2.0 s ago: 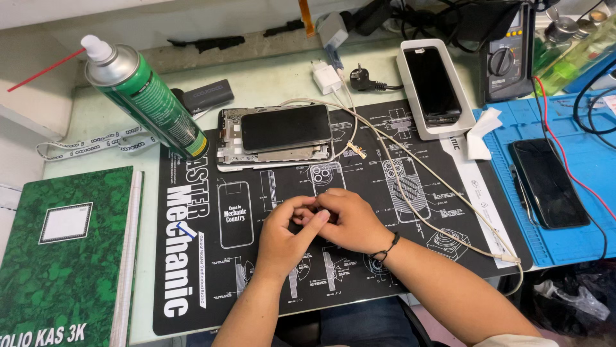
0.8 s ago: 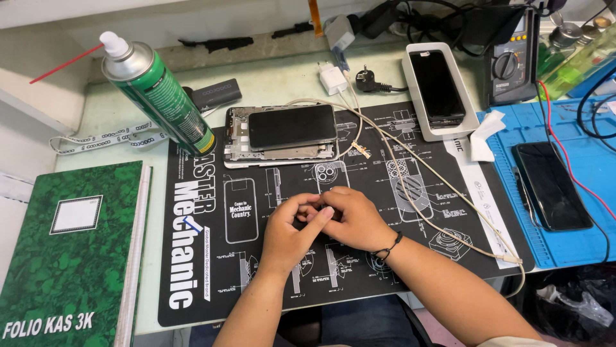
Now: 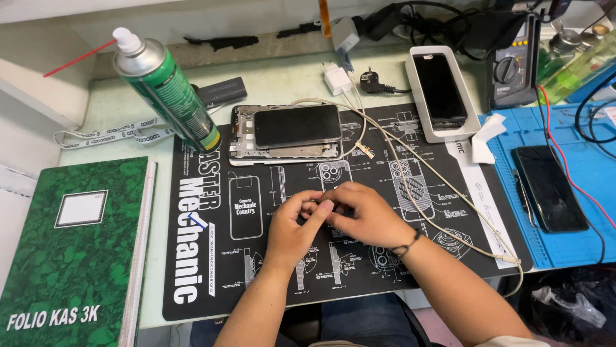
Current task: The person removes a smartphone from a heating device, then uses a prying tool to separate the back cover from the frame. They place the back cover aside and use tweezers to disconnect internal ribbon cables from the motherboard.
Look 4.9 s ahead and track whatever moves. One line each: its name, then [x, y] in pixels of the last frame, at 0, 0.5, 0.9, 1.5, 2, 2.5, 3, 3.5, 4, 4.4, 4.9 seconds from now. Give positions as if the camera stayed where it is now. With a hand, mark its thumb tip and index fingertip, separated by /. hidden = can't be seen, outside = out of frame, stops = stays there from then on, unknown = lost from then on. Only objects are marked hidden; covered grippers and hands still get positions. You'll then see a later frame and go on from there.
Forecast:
smartphone in clear gray case: [297, 126] [291, 132] [292, 129] [352, 166] [360, 183] [377, 158] [380, 154] [388, 150] [456, 121] [607, 153] [595, 179]
left hand: [328, 207]/[323, 197] [310, 198]/[320, 199] [311, 197]/[319, 199] [318, 199]/[323, 202] [322, 203]/[324, 202] [328, 204]/[327, 200] [328, 205]/[327, 201] [328, 206]/[327, 200] [326, 205]/[326, 201] [329, 207]/[327, 202] [337, 214]/[328, 204]
right hand: [325, 217]/[321, 203] [298, 163]/[289, 108] [303, 157]/[294, 108] [361, 182]/[370, 140] [372, 189]/[379, 160] [372, 187]/[401, 136] [379, 179]/[407, 132] [383, 178]/[415, 127] [440, 150]/[478, 119] [585, 157]/outside [578, 158]/outside

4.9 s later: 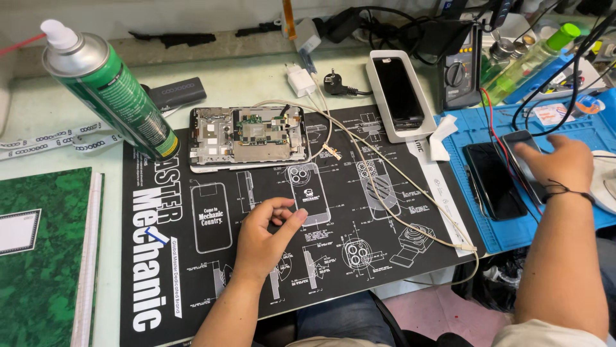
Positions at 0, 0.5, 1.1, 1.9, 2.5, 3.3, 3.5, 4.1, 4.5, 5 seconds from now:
black smartphone with small white sticker: [398, 90] [398, 90] [398, 90] [398, 90] [398, 90] [398, 95] [397, 94] [402, 84] [417, 81] [330, 186]
left hand: [304, 215]/[295, 205] [300, 213]/[292, 202] [300, 215]/[291, 205] [301, 218]/[292, 206] [301, 218]/[292, 206] [303, 218]/[292, 207] [302, 218]/[292, 207] [300, 217]/[291, 207] [301, 215]/[291, 207] [316, 188]/[320, 182]
right hand: [514, 148]/[550, 137] [400, 128]/[410, 75] [398, 123]/[410, 94] [393, 132]/[396, 89] [393, 129]/[398, 103] [396, 131]/[400, 94] [397, 126]/[400, 94] [410, 104]/[415, 103] [434, 106]/[438, 98] [327, 236]/[328, 209]

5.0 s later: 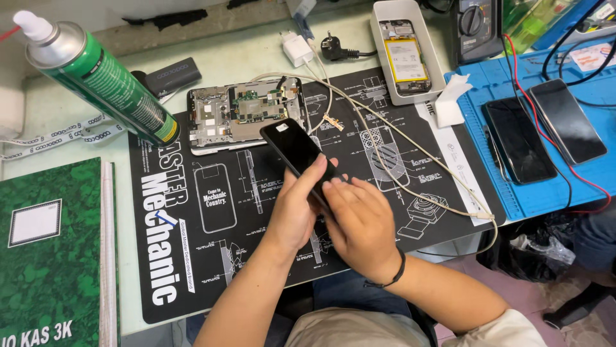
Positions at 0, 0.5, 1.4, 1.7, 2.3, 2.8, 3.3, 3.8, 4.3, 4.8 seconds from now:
black smartphone with small white sticker: [306, 166] [316, 171] [328, 188] [338, 166] [290, 153] [279, 163] [283, 163] [288, 165] [292, 160] [298, 169]
left hand: [315, 160]/[322, 151] [319, 167]/[328, 161] [335, 191]/[343, 182] [309, 194]/[318, 183] [284, 161]/[288, 154] [299, 181]/[274, 142] [305, 181]/[285, 148] [307, 185]/[289, 155] [307, 179]/[292, 150] [312, 182]/[299, 152]
right hand: [327, 208]/[326, 182] [343, 144]/[336, 126] [348, 159]/[345, 154] [381, 139]/[376, 132] [331, 189]/[330, 165] [312, 222]/[319, 193] [320, 218]/[320, 199] [319, 222]/[317, 198] [320, 218]/[319, 192] [484, 143]/[487, 135]

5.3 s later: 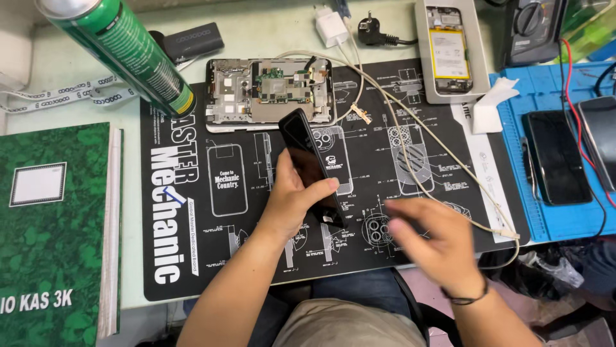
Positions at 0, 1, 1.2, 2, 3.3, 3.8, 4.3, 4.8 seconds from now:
black smartphone with small white sticker: [312, 168] [298, 156] [276, 167] [285, 152] [289, 165] [331, 159] [329, 150] [326, 153]
left hand: [333, 184]/[315, 147] [316, 182]/[297, 140] [282, 157]/[284, 144] [293, 140]/[301, 123] [308, 186]/[289, 146] [345, 171]/[327, 130] [351, 165]/[331, 133] [350, 167]/[326, 132]
right hand: [394, 226]/[394, 206] outside outside outside outside unknown

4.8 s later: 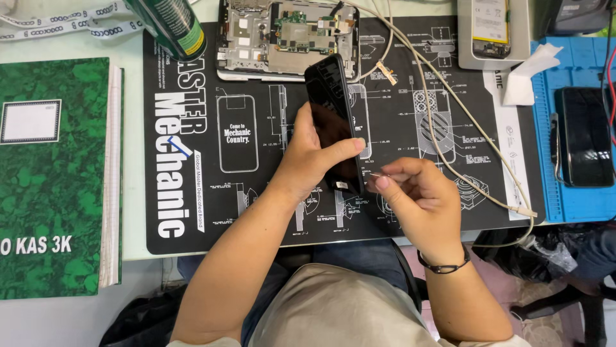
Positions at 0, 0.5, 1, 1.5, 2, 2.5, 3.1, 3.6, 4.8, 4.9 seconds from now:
black smartphone with small white sticker: [334, 124] [336, 126] [334, 131] [328, 122] [323, 115] [335, 122] [335, 126] [322, 122] [332, 119] [332, 120]
metal SIM ejector pin: [373, 175] [367, 173] [434, 141] [495, 112] [481, 110] stops
small SIM card tray: hidden hidden hidden hidden hidden hidden [365, 172] [386, 139] hidden hidden
left hand: [358, 144]/[336, 100] [360, 147]/[337, 105] [360, 151]/[335, 102] [355, 141]/[329, 101] [356, 136]/[323, 92] [358, 139]/[322, 84] [356, 141]/[323, 88] [347, 134]/[312, 87] [356, 138]/[327, 78] [357, 139]/[327, 79]
right hand: [382, 183]/[386, 169] [372, 180]/[378, 176] [362, 185]/[368, 185] [470, 114]/[478, 109] [408, 155]/[406, 140] [369, 176]/[364, 165] [370, 179]/[364, 171] [401, 138]/[391, 131] [365, 184]/[363, 174] [365, 185]/[365, 175]

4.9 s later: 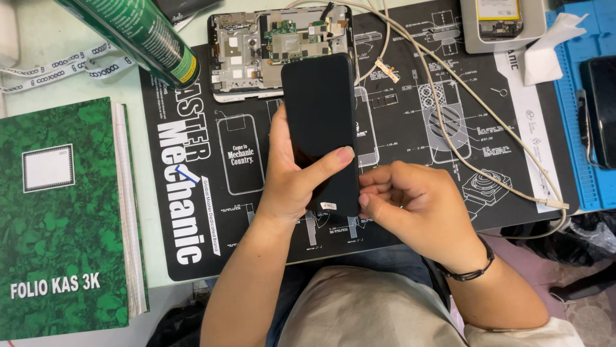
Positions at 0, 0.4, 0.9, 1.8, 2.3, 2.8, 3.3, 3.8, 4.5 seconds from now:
black smartphone with small white sticker: [321, 135] [323, 137] [328, 138] [356, 161] [365, 170] [369, 178] [353, 162] [373, 164] [369, 172]
left hand: [348, 154]/[310, 91] [351, 158]/[314, 94] [355, 159]/[318, 94] [372, 186]/[351, 115] [378, 198]/[362, 122] [378, 206]/[375, 128] [350, 309]/[337, 263] outside outside/[436, 326]
right hand: [365, 199]/[364, 187] [367, 201]/[368, 190] [370, 195]/[370, 185] [391, 167]/[388, 137] [414, 147]/[411, 105] [430, 136]/[425, 115] [373, 160]/[386, 120] [400, 161]/[415, 132] [394, 170]/[411, 137]

